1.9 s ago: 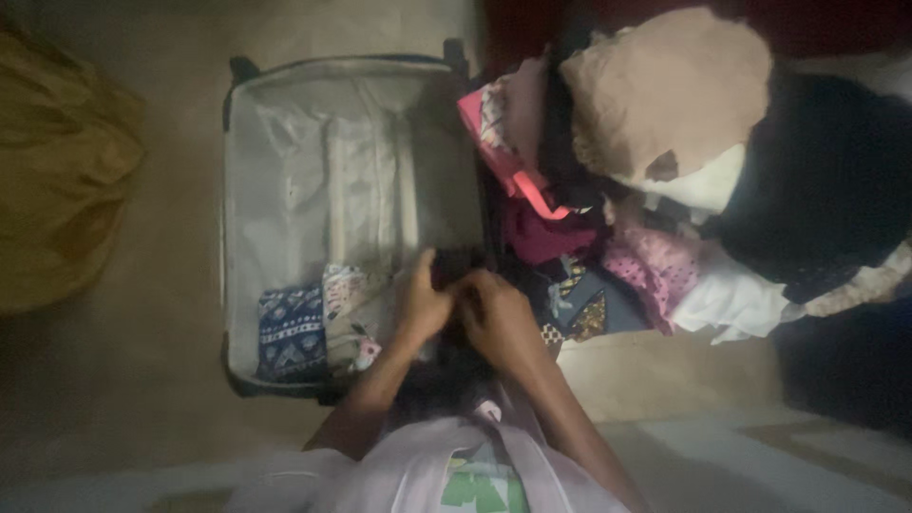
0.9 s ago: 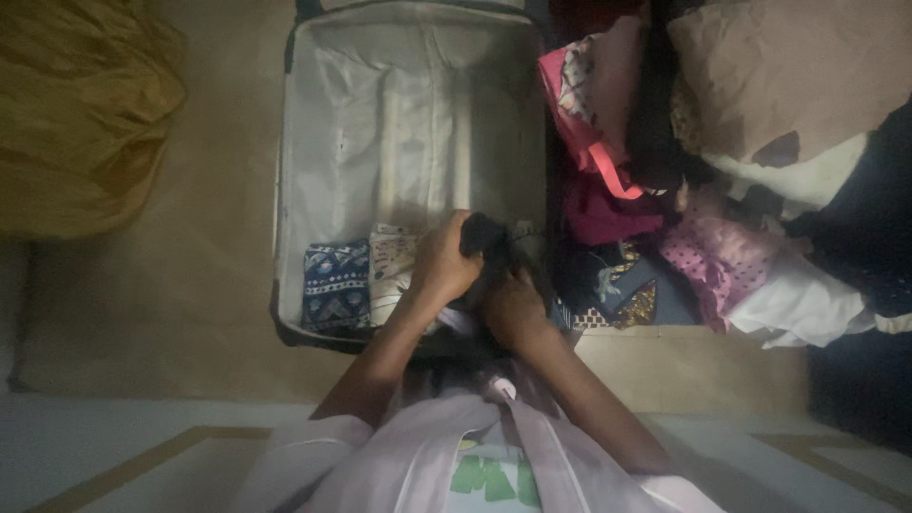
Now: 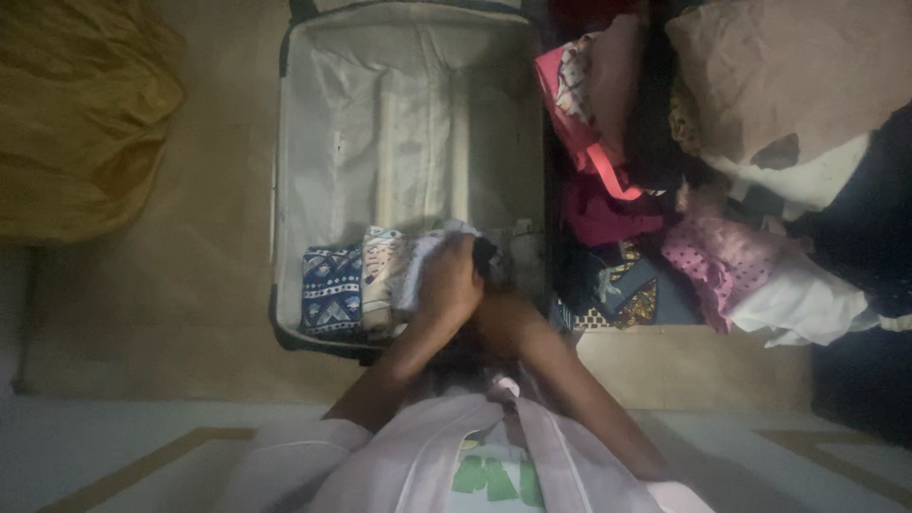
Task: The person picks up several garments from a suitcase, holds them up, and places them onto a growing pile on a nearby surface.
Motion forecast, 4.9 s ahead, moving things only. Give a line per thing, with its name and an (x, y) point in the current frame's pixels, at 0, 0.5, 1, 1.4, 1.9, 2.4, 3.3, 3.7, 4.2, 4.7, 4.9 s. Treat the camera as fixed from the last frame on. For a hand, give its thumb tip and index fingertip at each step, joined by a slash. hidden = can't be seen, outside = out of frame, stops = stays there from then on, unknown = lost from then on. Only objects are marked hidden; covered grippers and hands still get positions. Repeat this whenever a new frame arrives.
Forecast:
small black garment: (484, 266) (486, 271) (453, 298) stops
folded beige garment: (784, 80) (784, 80) (774, 55) (797, 48) (744, 95) (537, 191) (352, 237) (342, 237) (327, 231) stops
folded leopard-print garment: (681, 118) (681, 118) (681, 118) (681, 118) (681, 118) (681, 118) (681, 118) (681, 118) (681, 118) (695, 78) (713, 88)
left hand: (468, 270)/(467, 239) (467, 268)/(470, 238) (627, 189)/(621, 123) (684, 150)/(660, 87) (645, 101)/(657, 85) (487, 197)/(496, 131) (373, 242)/(347, 215) (385, 261)/(374, 227) (572, 190)/(576, 134) (651, 191)/(659, 135) (649, 192)/(655, 130)
right hand: (483, 330)/(481, 327) (503, 311)/(494, 302) (704, 155)/(760, 38) (723, 153)/(752, 82) (738, 198)/(714, 153) (580, 193)/(596, 110) (386, 229)/(366, 231) (394, 236)/(384, 234) (740, 137)/(780, 113) (712, 102)/(747, 98) (752, 89)/(753, 82)

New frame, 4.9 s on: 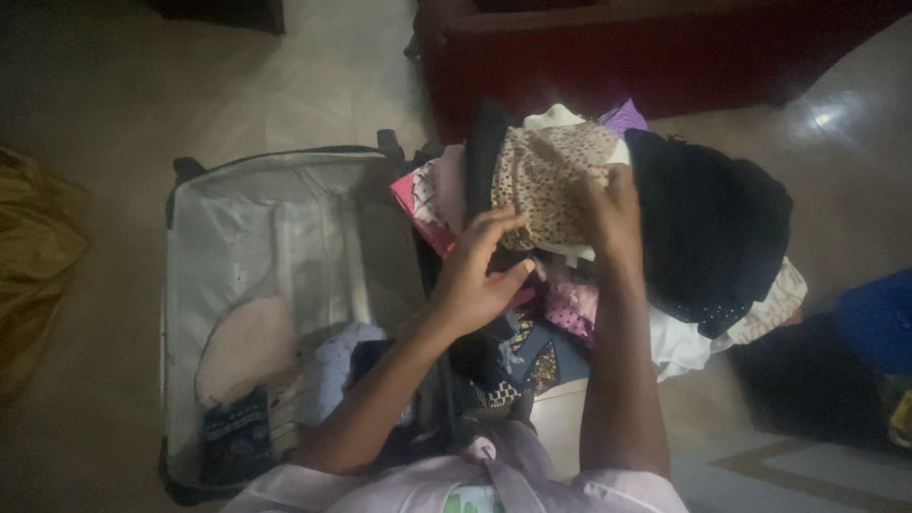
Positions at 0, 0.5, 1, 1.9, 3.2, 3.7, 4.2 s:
folded leopard-print garment: (553, 182) (413, 251) (332, 309) (338, 291) (332, 309) stops
folded white floral garment: (610, 157) (610, 157) (610, 157) (610, 157) (593, 167) (601, 158) (560, 164)
left hand: (528, 266)/(519, 218) (359, 253)/(386, 225) (325, 305)/(330, 293) (340, 320)/(304, 294) (586, 175)/(549, 149) (598, 174)/(581, 139) (529, 203)/(525, 155)
right hand: (588, 177)/(591, 171) (453, 249)/(455, 213) (357, 302)/(352, 280) (347, 330)/(365, 298) (608, 211)/(639, 187) (633, 206)/(643, 183) (617, 190)/(603, 163)

